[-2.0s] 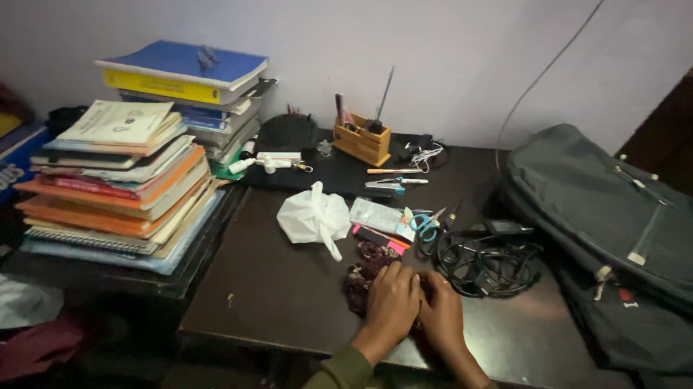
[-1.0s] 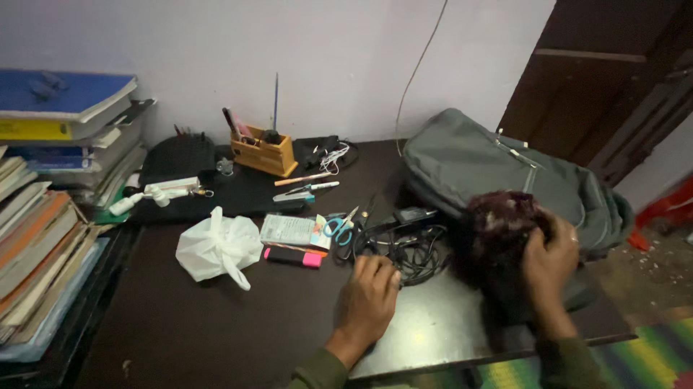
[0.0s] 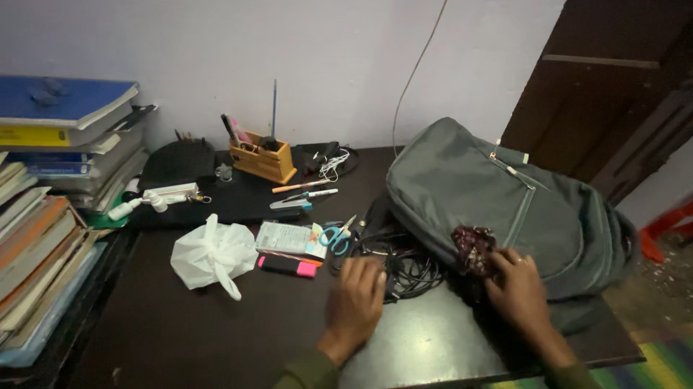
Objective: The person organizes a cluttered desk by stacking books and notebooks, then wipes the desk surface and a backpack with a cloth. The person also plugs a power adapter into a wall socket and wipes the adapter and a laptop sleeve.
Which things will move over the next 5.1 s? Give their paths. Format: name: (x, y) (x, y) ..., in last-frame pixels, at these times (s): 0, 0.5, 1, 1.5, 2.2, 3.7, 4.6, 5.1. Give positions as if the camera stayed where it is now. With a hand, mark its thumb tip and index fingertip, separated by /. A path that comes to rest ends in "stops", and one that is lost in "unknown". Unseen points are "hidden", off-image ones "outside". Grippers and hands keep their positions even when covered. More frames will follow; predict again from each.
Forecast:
maroon patterned cloth: (473, 251) (474, 246) (508, 251) (530, 261) (541, 151) (484, 170) (439, 162) (401, 112)
gray backpack: (507, 214) (516, 209) (551, 194) (515, 169) (377, 210) (324, 264) (306, 266) (335, 275)
left hand: (382, 273)/(380, 269) (412, 171)/(381, 167) (468, 161)/(462, 145) (407, 239)/(417, 205) (295, 260)/(224, 211) (284, 226)/(277, 185) (280, 227)/(271, 173) (308, 223)/(295, 194)
right hand: (489, 279)/(489, 252) (482, 277)/(492, 252) (505, 274)/(523, 261) (537, 260)/(526, 256) (512, 180)/(497, 167) (487, 181)/(496, 134) (446, 155)/(438, 122) (408, 85)/(387, 50)

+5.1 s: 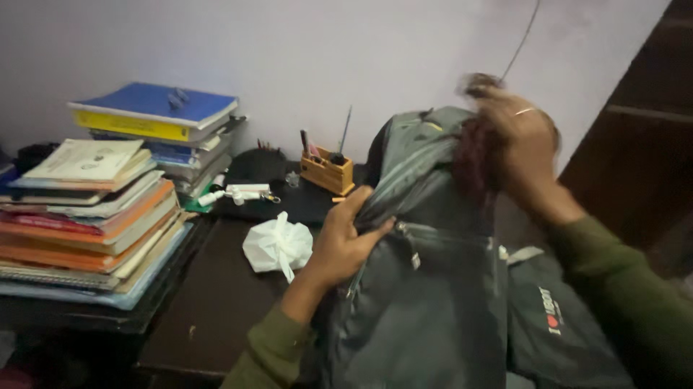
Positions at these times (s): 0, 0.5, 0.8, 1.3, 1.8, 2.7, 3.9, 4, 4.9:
maroon patterned cloth: (482, 146) (483, 166) (485, 182) (478, 249) (451, 241) (394, 262) (288, 242) (258, 249) (166, 165)
gray backpack: (422, 259) (428, 264) (430, 250) (408, 223) (363, 165) (276, 183) outside outside (16, 50)
left hand: (390, 225)/(383, 200) (387, 237)/(390, 219) (386, 226)/(379, 215) (360, 224)/(342, 188) (330, 190)/(270, 162) (198, 199)/(242, 176) (1, 142)/(24, 119) (7, 128)/(29, 109) (115, 61)/(51, 11)
right hand: (491, 124)/(478, 96) (474, 151)/(454, 129) (496, 185)/(485, 160) (485, 251)/(479, 211) (459, 232)/(479, 182) (390, 272)/(373, 243) (282, 241)/(268, 176) (261, 241)/(242, 172) (171, 137)/(170, 127)

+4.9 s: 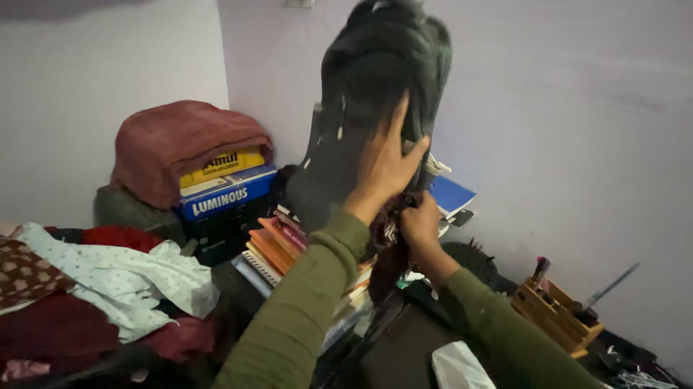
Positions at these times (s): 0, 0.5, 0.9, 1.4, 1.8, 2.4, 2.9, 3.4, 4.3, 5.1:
maroon patterned cloth: (392, 232) (395, 224) (394, 234) (417, 288) (443, 317) outside outside outside outside outside
gray backpack: (368, 119) (364, 159) (364, 159) (365, 169) (363, 166) (345, 165) stops
left hand: (427, 142)/(403, 92) (373, 223)/(364, 194) (369, 224)/(355, 197) (364, 226)/(350, 202) (374, 234)/(358, 207) outside/(542, 327) outside outside outside outside
right hand: (410, 209)/(411, 198) (403, 206)/(411, 202) (415, 225)/(430, 198) (440, 288)/(433, 236) (459, 313)/(457, 255) outside/(594, 357) outside outside outside outside

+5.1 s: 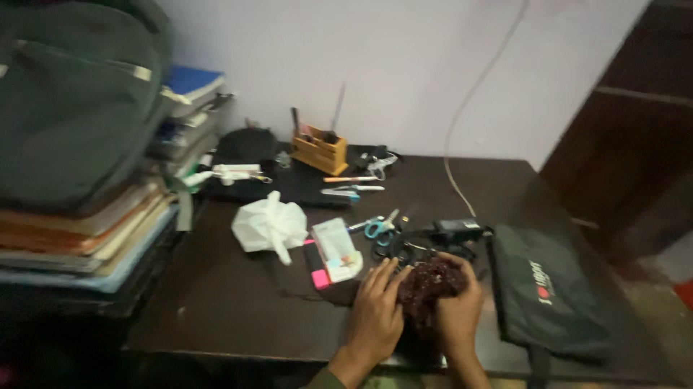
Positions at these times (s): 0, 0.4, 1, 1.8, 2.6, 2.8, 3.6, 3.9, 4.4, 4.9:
maroon patterned cloth: (430, 287) (515, 328) (540, 310) (536, 304) (509, 253) hidden hidden hidden hidden hidden
white charger cable: (466, 99) (466, 99) (466, 99) (466, 99) (490, 76) (485, 76) (521, 17) (540, 14) outside outside
black laptop sleeve: (545, 290) (545, 290) (561, 284) (503, 292) (446, 261) hidden hidden hidden hidden hidden
black power adapter with cord: (439, 240) (439, 240) (458, 245) (425, 228) (434, 217) (432, 210) stops
left hand: (399, 303)/(404, 267) (479, 314)/(475, 292) (499, 302)/(489, 278) (485, 328)/(474, 293) (438, 213)/(435, 194) (440, 192)/(440, 173) (488, 70)/(519, 37) (535, 29)/(537, 10) outside outside
right hand: (439, 287)/(438, 256) (538, 331)/(550, 299) (548, 326)/(553, 290) (549, 296)/(541, 283) (469, 203)/(473, 201) (458, 196)/(468, 192) (486, 72)/(480, 67) (538, 37)/(534, 36) (564, 18)/(552, 42) outside

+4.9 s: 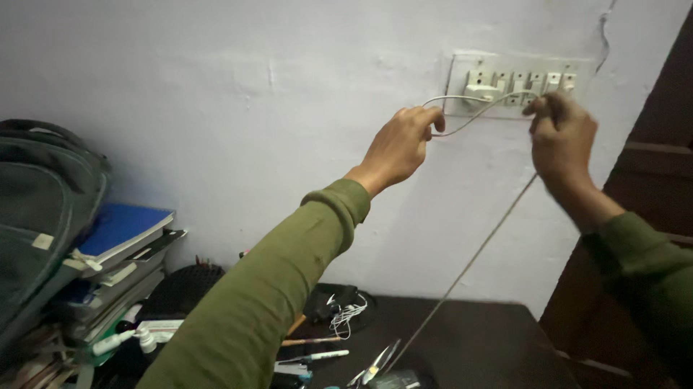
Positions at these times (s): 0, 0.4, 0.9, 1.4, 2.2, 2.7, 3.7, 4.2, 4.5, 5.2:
white charger cable: (525, 119) (522, 70) (498, 82) (475, 118) (460, 102) (466, 109) (465, 107) (455, 103) (468, 104) (465, 116)
left hand: (418, 133)/(437, 129) (427, 128)/(434, 118) (406, 115)/(427, 86) (391, 118)/(429, 98) (392, 122)/(426, 107) (392, 125)/(426, 109) (389, 125)/(423, 108) (392, 124)/(418, 112) (380, 115)/(422, 108) (379, 114)/(427, 103)
right hand: (541, 104)/(529, 116) (548, 60)/(548, 66) (514, 86)/(524, 93) (478, 134)/(485, 135) (464, 83)/(484, 80) (468, 135)/(473, 145) (476, 135)/(485, 144) (415, 136)/(421, 140) (458, 70)/(472, 72) (480, 133)/(486, 142)

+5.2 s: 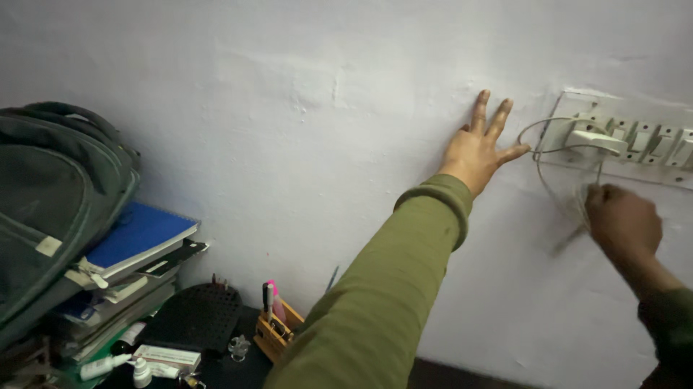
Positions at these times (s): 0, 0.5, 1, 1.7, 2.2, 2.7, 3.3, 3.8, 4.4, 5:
white charger cable: (579, 164) (588, 165) (605, 182) (610, 167) (585, 177) (615, 157) (598, 148) (593, 154) (594, 140) (572, 144)
left hand: (462, 145)/(529, 140) (463, 153)/(527, 124) (465, 153)/(532, 132) (465, 148)/(518, 122) (467, 148)/(517, 120) (465, 150)/(516, 121) (462, 147)/(515, 122) (469, 145)/(517, 119) (464, 148)/(515, 120) (462, 148)/(512, 122)
right hand: (592, 186)/(595, 199) (526, 305)/(530, 322) (612, 216)/(637, 216) (600, 166)/(613, 173) (536, 165)/(542, 172) (611, 191)/(617, 194) (594, 132)/(596, 136) (524, 221)/(523, 213) (591, 199)/(595, 191) (552, 122)/(564, 129)

